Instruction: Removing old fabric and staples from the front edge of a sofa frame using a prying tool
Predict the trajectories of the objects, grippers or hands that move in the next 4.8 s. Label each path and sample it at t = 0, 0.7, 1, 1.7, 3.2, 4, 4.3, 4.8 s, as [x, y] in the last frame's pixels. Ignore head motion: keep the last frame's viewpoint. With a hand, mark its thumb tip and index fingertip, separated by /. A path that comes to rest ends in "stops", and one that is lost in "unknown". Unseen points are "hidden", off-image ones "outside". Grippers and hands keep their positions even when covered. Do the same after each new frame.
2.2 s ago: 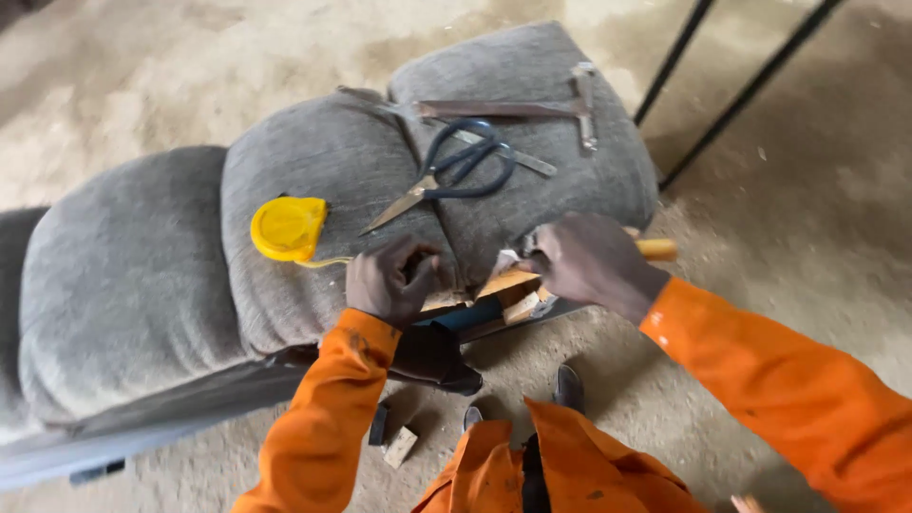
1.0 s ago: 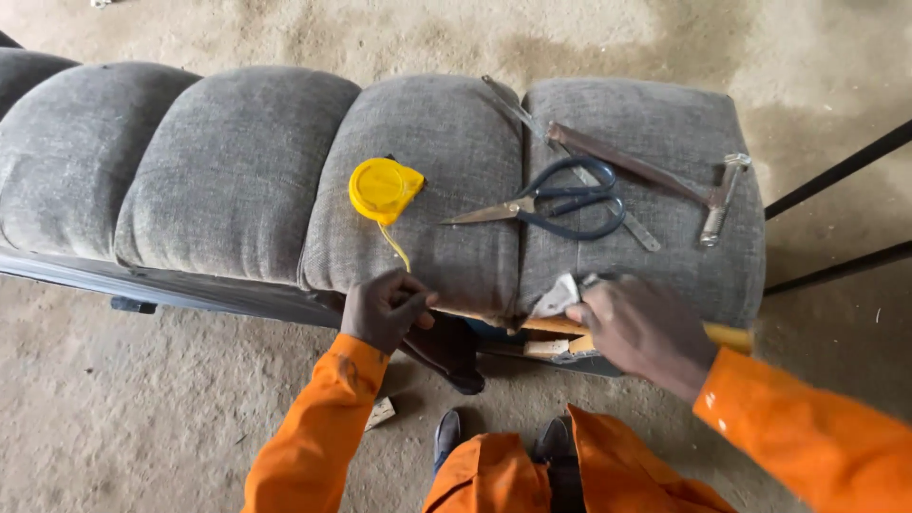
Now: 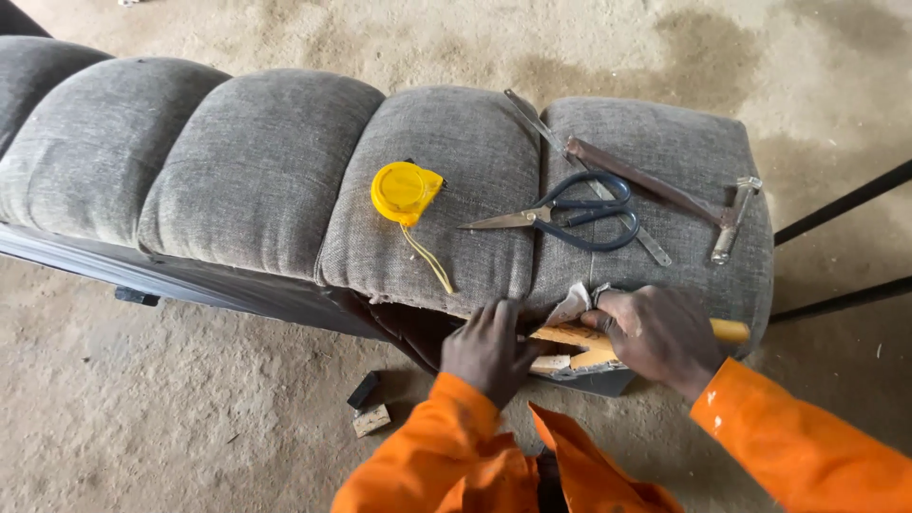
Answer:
yellow-handled prying tool: [663, 316] [694, 333] [659, 350] [650, 360] [642, 344] [659, 282] [654, 253] [633, 315]
grey upholstery fabric flap: [573, 302] [568, 309] [570, 319] [577, 332] [577, 316] [565, 292] [557, 283] [567, 305]
left hand: [537, 341]/[518, 310] [529, 328]/[517, 322] [529, 331]/[518, 332] [524, 324]/[527, 337] [444, 249]/[426, 264] [421, 210]/[414, 231] [421, 209]/[414, 234] [423, 220]/[418, 239]
right hand: [594, 318]/[622, 335] [609, 321]/[630, 337] [602, 348]/[624, 364] [605, 355]/[626, 374] [583, 334]/[608, 362] [592, 308]/[605, 305] [593, 277]/[604, 292] [594, 331]/[614, 319]

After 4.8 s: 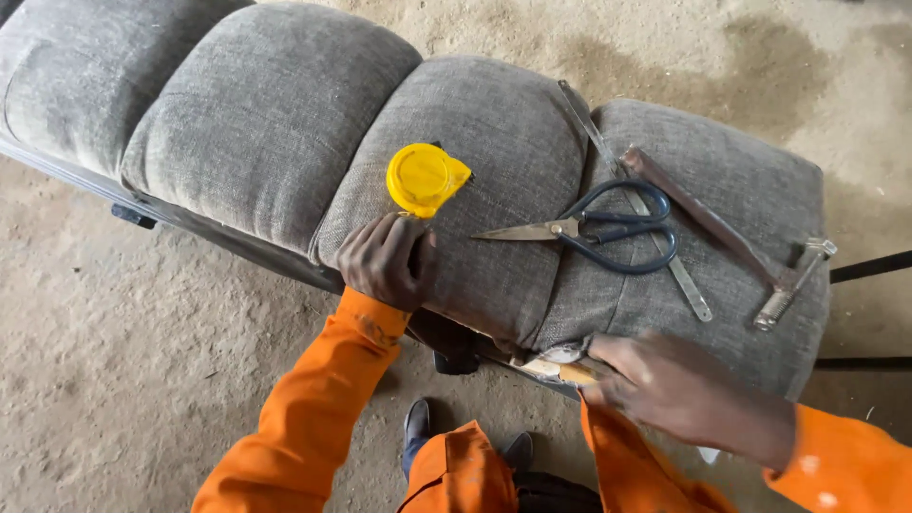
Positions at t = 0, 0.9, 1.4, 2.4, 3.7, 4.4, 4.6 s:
yellow-handled prying tool: [641, 373] [657, 325] [651, 319] [648, 305] [639, 291] [612, 352] [574, 348]
right hand: [594, 383]/[618, 371] [679, 338]/[702, 347] [675, 338]/[689, 318] [662, 325]/[695, 300] [652, 313]/[675, 281] [613, 375]/[670, 355] [593, 330]/[645, 373]

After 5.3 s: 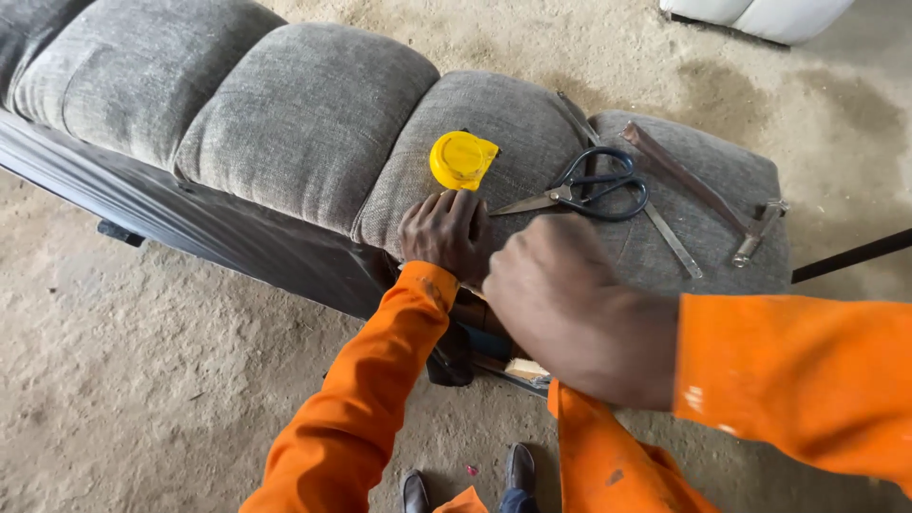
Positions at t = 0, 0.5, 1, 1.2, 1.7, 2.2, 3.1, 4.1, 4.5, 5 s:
yellow-handled prying tool: [612, 288] [622, 291] [642, 292] [642, 345] [562, 408] [648, 321] [592, 408] [610, 358] [602, 373] [592, 363]
left hand: [474, 201]/[468, 218] [474, 206]/[468, 222] [470, 193]/[464, 219] [474, 193]/[465, 217] [491, 211]/[479, 231] [493, 213]/[478, 233] [489, 224]/[476, 237] [482, 217]/[473, 232] stops
right hand: [525, 286]/[547, 305] [632, 301]/[651, 286] [646, 304]/[704, 318] [641, 354]/[664, 358] [564, 416]/[567, 466] [654, 339]/[694, 339] [590, 410]/[573, 411] [611, 361]/[613, 346] [597, 376]/[607, 371] [583, 361]/[578, 362]

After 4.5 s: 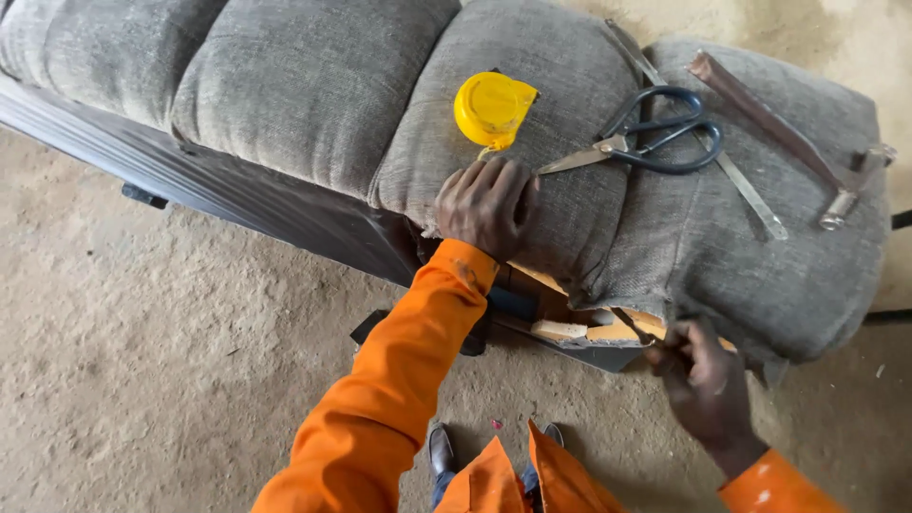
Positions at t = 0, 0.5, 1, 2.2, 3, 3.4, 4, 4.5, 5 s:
yellow-handled prying tool: [658, 346] [646, 334] [701, 267] [688, 295] [675, 315] [699, 319] [706, 306] [680, 244] [690, 325]
right hand: [653, 349]/[664, 344] [637, 332]/[629, 333] [683, 264]/[675, 245] [710, 293]/[663, 276] [710, 315]/[681, 312] [721, 338]/[679, 317] [706, 306]/[674, 287] [722, 235]/[654, 232] [656, 310]/[636, 290]

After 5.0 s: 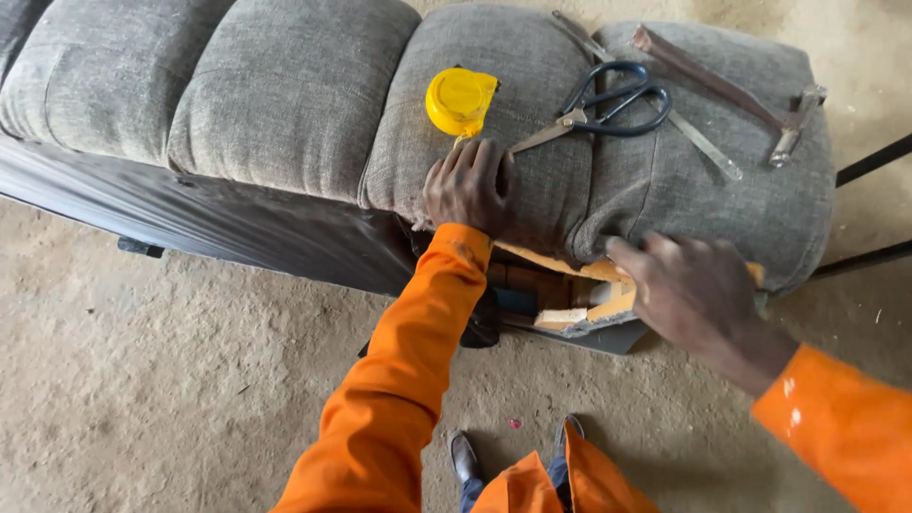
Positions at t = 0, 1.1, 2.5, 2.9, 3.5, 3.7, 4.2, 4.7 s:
yellow-handled prying tool: [670, 264] [651, 322] [657, 216] [643, 215] [627, 218] [608, 221] [615, 258] [620, 277]
grey upholstery fabric flap: [601, 235] [601, 235] [597, 214] [578, 227] [558, 235] [582, 234] stops
left hand: [504, 149]/[499, 168] [504, 154]/[494, 166] [552, 242]/[559, 269] [496, 228]/[492, 250] [498, 232]/[499, 247] [481, 220]/[469, 256] [485, 150]/[475, 176] [490, 148]/[481, 170]
right hand: [637, 256]/[617, 242] [645, 329]/[643, 332] [645, 218]/[638, 216] [648, 206]/[627, 205] [619, 225]/[583, 212] [613, 228]/[582, 216] [603, 260]/[581, 240] [606, 271]/[585, 245]

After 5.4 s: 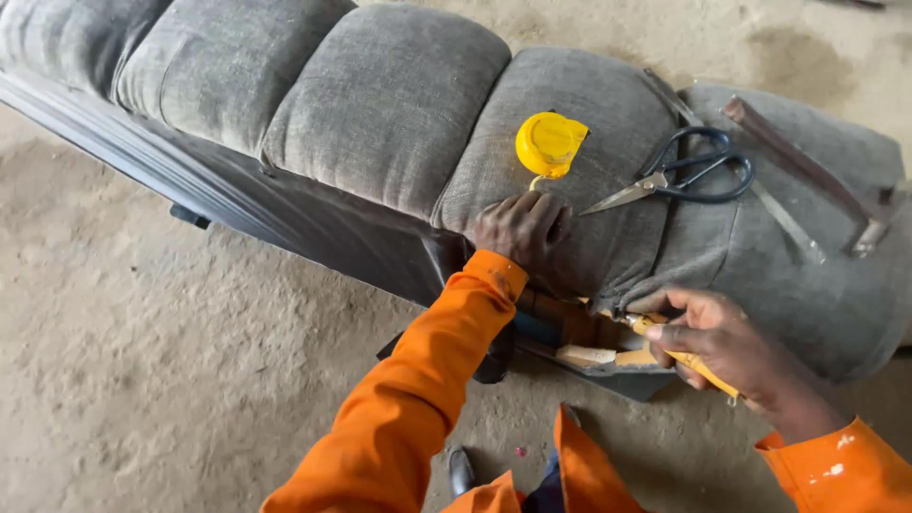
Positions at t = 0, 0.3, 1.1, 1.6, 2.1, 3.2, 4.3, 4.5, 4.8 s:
yellow-handled prying tool: [658, 336] [623, 406] [741, 337] [774, 352] [751, 350] [777, 208] [790, 230] [819, 279] [690, 360]
grey upholstery fabric flap: [641, 289] [641, 289] [641, 289] [690, 239] [674, 240] [715, 232] [711, 255] [711, 281] [711, 281]
left hand: [561, 199]/[544, 217] [558, 204]/[541, 222] [607, 288]/[600, 232] [656, 213]/[669, 204] [623, 226]/[649, 216] [676, 225]/[658, 228] [619, 240]/[612, 236] [597, 252]/[594, 251] [606, 313]/[603, 312]
right hand: [642, 330]/[644, 307] [625, 415]/[627, 383] [753, 366]/[722, 309] [786, 390]/[758, 343] [767, 387]/[750, 346] [758, 242]/[741, 228] [754, 248]/[745, 236] [798, 308]/[749, 262] [701, 392]/[680, 358]

